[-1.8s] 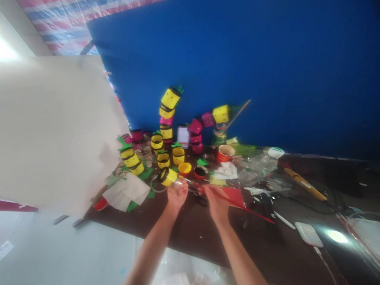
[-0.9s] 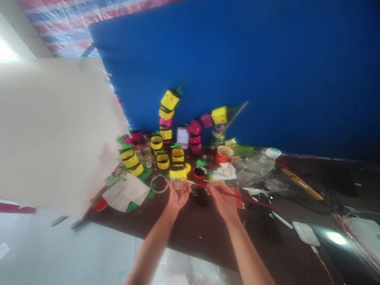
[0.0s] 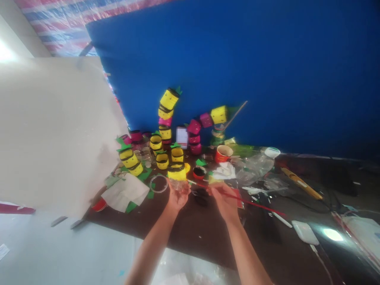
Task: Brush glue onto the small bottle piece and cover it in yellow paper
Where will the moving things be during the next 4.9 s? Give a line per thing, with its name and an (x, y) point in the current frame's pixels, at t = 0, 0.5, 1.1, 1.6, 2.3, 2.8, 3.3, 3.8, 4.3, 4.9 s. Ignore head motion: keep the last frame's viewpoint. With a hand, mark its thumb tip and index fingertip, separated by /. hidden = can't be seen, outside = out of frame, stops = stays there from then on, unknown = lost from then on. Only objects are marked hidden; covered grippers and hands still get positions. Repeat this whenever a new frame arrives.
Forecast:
long red paintbrush: (235, 198) (229, 197) (235, 198) (231, 197) (232, 198) (236, 198) (232, 196) (230, 195) (243, 204) (247, 217)

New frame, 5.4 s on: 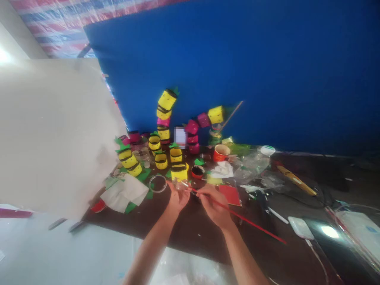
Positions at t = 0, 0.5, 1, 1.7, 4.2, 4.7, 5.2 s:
long red paintbrush: (233, 212) (232, 212) (239, 214) (235, 214) (237, 217) (237, 212) (241, 211)
right hand: (203, 194)/(199, 195) (203, 193)/(199, 194) (206, 191)/(202, 191) (205, 193)/(201, 192) (206, 193)/(202, 193) (205, 193)/(202, 192) (210, 191)/(207, 191)

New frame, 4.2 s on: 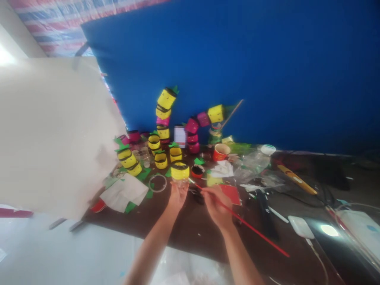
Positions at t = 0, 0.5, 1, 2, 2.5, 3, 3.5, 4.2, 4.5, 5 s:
yellow bottle piece with black rim: (180, 174) (181, 174) (180, 174) (174, 176) (175, 177) (174, 178) (173, 179) (171, 185) (170, 184) (165, 168)
long red paintbrush: (236, 216) (235, 211) (240, 211) (237, 205) (234, 206) (236, 210) (229, 212) (241, 206) (238, 202) (247, 203)
left hand: (171, 176)/(178, 173) (171, 178)/(178, 173) (168, 178)/(181, 176) (178, 180)/(179, 185) (181, 182)/(181, 186) (183, 184)/(181, 189) (183, 184)/(181, 189) (182, 183)/(179, 196) (179, 181)/(178, 193) (159, 177)/(166, 171)
right hand: (205, 192)/(201, 192) (204, 192)/(201, 191) (209, 190)/(206, 190) (208, 191)/(204, 191) (205, 193)/(201, 192) (205, 194)/(200, 195) (201, 196)/(197, 198) (209, 193)/(205, 193) (210, 188)/(208, 187) (220, 184)/(217, 184)

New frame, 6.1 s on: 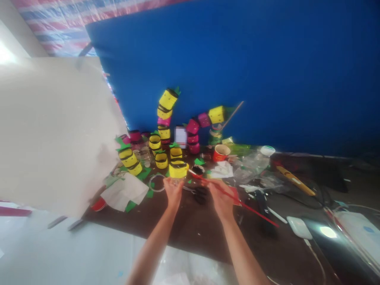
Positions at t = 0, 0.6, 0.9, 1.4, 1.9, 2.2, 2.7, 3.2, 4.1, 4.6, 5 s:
yellow bottle piece with black rim: (178, 171) (177, 170) (173, 169) (169, 169) (171, 169) (171, 169) (171, 169) (180, 170) stops
long red paintbrush: (232, 197) (230, 201) (246, 199) (221, 174) (201, 166) (197, 164) (220, 171) (231, 195) (236, 196) (234, 197) (227, 200)
left hand: (182, 180)/(172, 179) (180, 180)/(172, 179) (174, 178)/(171, 178) (167, 177)/(169, 177) (170, 177)/(172, 177) (170, 176)/(172, 176) (170, 176)/(173, 175) (178, 178)/(177, 176) (178, 178)/(176, 176) (180, 179)/(176, 178) (182, 179)/(175, 179)
right hand: (209, 184)/(206, 182) (206, 187)/(203, 185) (220, 181)/(217, 181) (199, 168)/(197, 170) (189, 166)/(189, 171) (188, 166)/(187, 170) (202, 166)/(200, 168) (210, 185)/(208, 185) (212, 184)/(211, 185) (210, 185)/(209, 186) (203, 187)/(202, 188)

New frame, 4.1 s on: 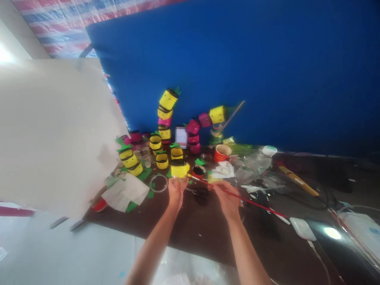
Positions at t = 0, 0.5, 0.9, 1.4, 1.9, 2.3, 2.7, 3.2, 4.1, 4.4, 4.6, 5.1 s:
long red paintbrush: (237, 196) (235, 198) (228, 200) (234, 200) (228, 200) (234, 201) (238, 200) (238, 200) (233, 199) (229, 198) (232, 198) (232, 200)
left hand: (179, 178)/(177, 177) (181, 179)/(177, 178) (183, 179)/(176, 180) (182, 179)/(177, 179) (183, 179)/(177, 179) (182, 180)/(176, 179) (182, 180)/(176, 178) (178, 180)/(178, 179) (172, 180)/(180, 174) stops
right hand: (213, 185)/(212, 186) (211, 186)/(210, 186) (204, 188)/(203, 189) (210, 188)/(209, 188) (205, 189)/(204, 189) (211, 189)/(209, 189) (215, 187)/(213, 187) (214, 188)/(212, 188) (213, 188)/(211, 188) stops

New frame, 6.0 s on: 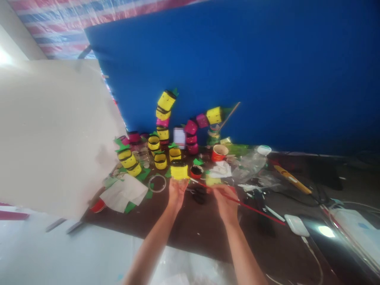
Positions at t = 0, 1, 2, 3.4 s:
long red paintbrush: (237, 201) (240, 202) (225, 201) (235, 198)
right hand: (213, 188)/(211, 188) (214, 187)/(212, 188) (202, 189)/(200, 189) (213, 188)/(210, 188)

